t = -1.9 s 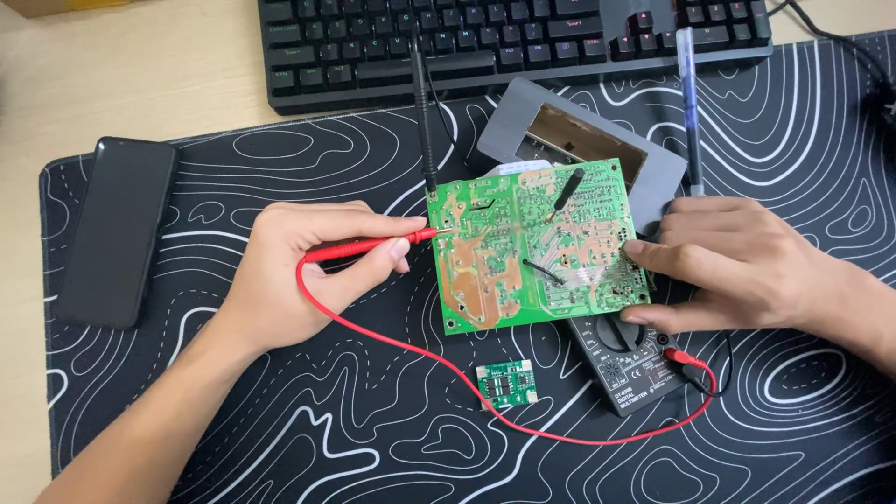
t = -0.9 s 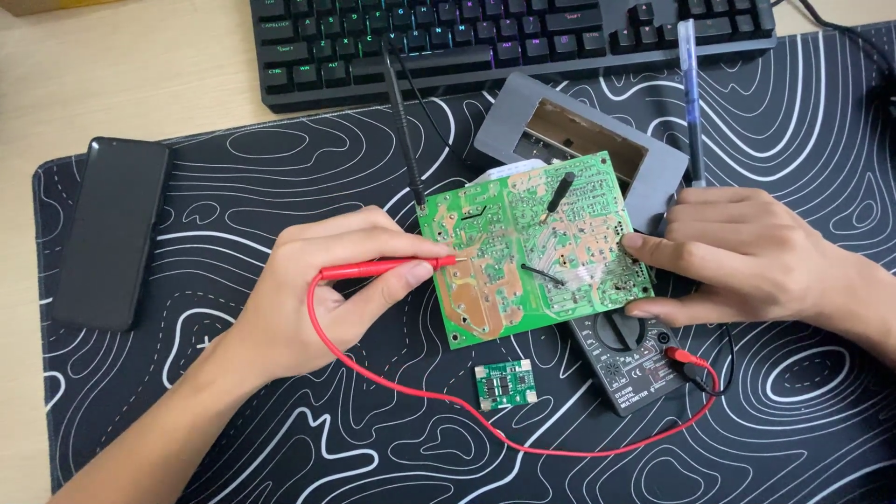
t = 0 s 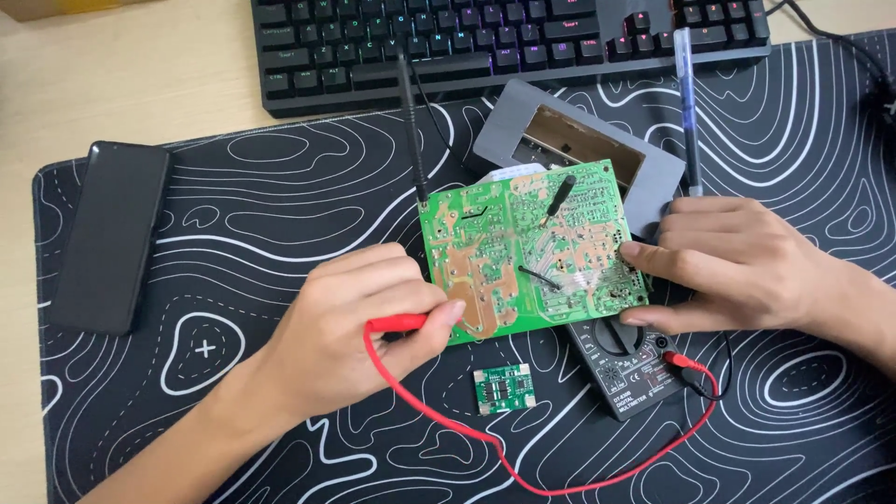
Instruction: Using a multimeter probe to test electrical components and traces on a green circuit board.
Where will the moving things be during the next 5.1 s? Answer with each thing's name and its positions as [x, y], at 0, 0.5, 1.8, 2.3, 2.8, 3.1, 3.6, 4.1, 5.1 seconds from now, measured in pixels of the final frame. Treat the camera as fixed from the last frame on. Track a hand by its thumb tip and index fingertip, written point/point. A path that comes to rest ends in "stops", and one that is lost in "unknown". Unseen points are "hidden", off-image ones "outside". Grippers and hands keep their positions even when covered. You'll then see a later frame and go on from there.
red multimeter probe: [412, 321] [405, 327] [388, 338] [381, 337] [385, 355] [390, 361] [388, 351] [388, 350] [373, 317]
left hand: [461, 302]/[433, 325] [458, 304]/[419, 335] [440, 300]/[441, 310] [450, 310]/[437, 312] [456, 328]/[445, 334] [460, 333]/[449, 339] [459, 326]/[448, 327] [460, 317]/[446, 325] [439, 277]/[428, 296]

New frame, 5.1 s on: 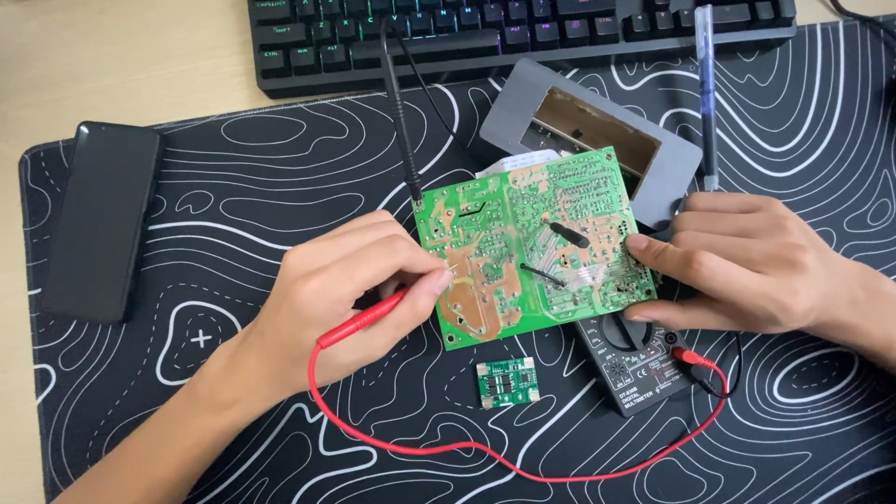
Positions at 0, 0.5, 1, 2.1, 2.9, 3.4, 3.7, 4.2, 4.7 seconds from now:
red multimeter probe: [375, 312] [362, 300] [368, 313] [379, 328] [406, 348] [421, 340] [434, 333] [451, 306] [457, 236]
left hand: [445, 271]/[433, 290] [434, 265]/[422, 285] [443, 278]/[430, 295] [452, 283]/[443, 294] [481, 317]/[479, 311] [496, 313]/[494, 299] [507, 296]/[502, 286] [515, 278]/[508, 268] [508, 212]/[496, 210]

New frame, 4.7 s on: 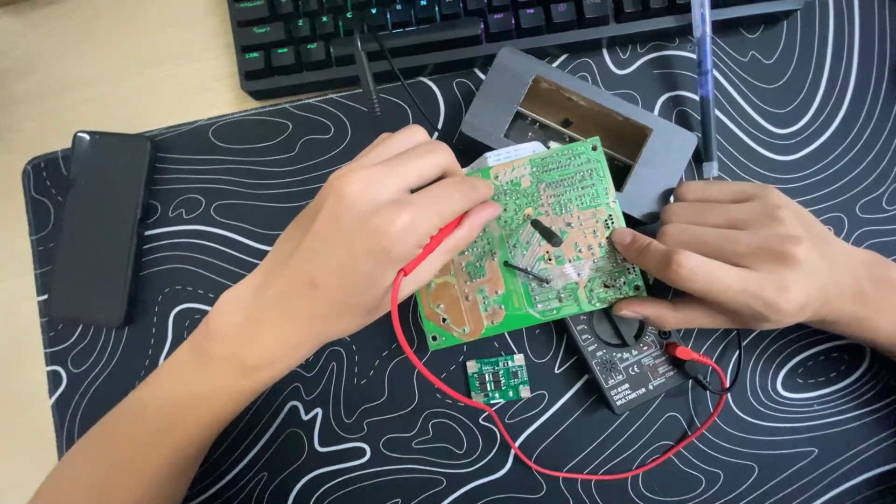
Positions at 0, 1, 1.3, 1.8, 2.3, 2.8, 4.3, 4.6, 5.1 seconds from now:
red multimeter probe: [440, 237] [474, 227] [479, 230] [433, 276] [402, 353] [401, 352] [375, 320] [374, 324] [392, 327]
left hand: [490, 210]/[479, 209] [533, 194]/[517, 193] [526, 210]/[524, 188] [482, 266]/[475, 254] [463, 333]/[459, 310] [462, 332]/[456, 313] [446, 298]/[433, 293] [442, 293]/[429, 288] [454, 302]/[440, 305]
right hand: [613, 306]/[623, 247] [608, 310]/[619, 248] [608, 309]/[620, 250] [608, 307]/[622, 248] [607, 302]/[621, 247] [609, 303]/[623, 250] [610, 303]/[623, 247] [610, 300]/[623, 244] [598, 271]/[619, 226]

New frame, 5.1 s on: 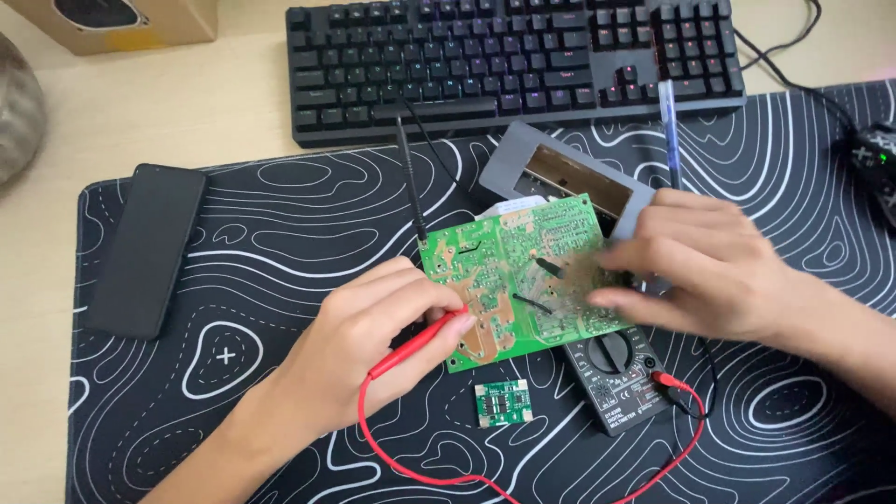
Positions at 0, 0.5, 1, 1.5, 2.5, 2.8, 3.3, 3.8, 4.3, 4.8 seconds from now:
red multimeter probe: [417, 342] [408, 333] [398, 329] [403, 339] [412, 343] stops
black multimeter probe: hidden [621, 262] [655, 261] [679, 224] [673, 243] [676, 239] [673, 239] [654, 234] [643, 244] [632, 253]
left hand: [471, 322]/[459, 324] [460, 316]/[451, 316] [453, 307]/[444, 314] [459, 314]/[451, 324] [464, 311]/[457, 323] [463, 311]/[457, 320] [464, 311]/[458, 320] [463, 315]/[457, 323] stops
right hand: [590, 304]/[607, 266] [597, 285]/[592, 271] [639, 275]/[628, 265] [661, 230]/[658, 229] [637, 260]/[642, 244] [641, 255]/[646, 239] [637, 251]/[644, 241] [619, 253]/[616, 236] [611, 268]/[612, 265] [597, 280]/[610, 240]

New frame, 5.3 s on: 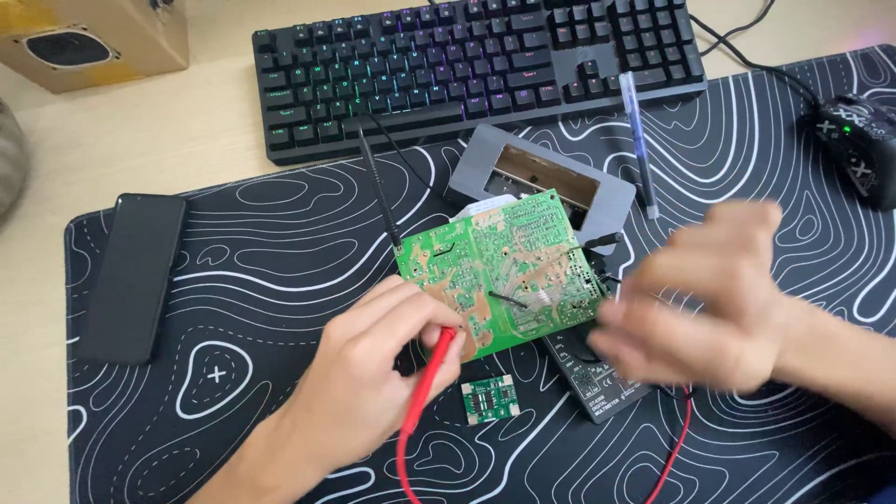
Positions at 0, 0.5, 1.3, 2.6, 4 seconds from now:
red multimeter probe: [430, 375] [505, 401] [629, 172] [590, 287] [558, 282]
black multimeter probe: [598, 242] [598, 242] [598, 242] [606, 213] [599, 220]
left hand: [468, 339]/[458, 343] [487, 374]/[510, 376] [406, 275]/[403, 300] [407, 269]/[403, 303] [405, 267]/[400, 302]
right hand: [594, 337]/[603, 304] [518, 428]/[501, 418] [647, 150]/[629, 153] [610, 300]/[586, 270] [548, 296]/[540, 269]

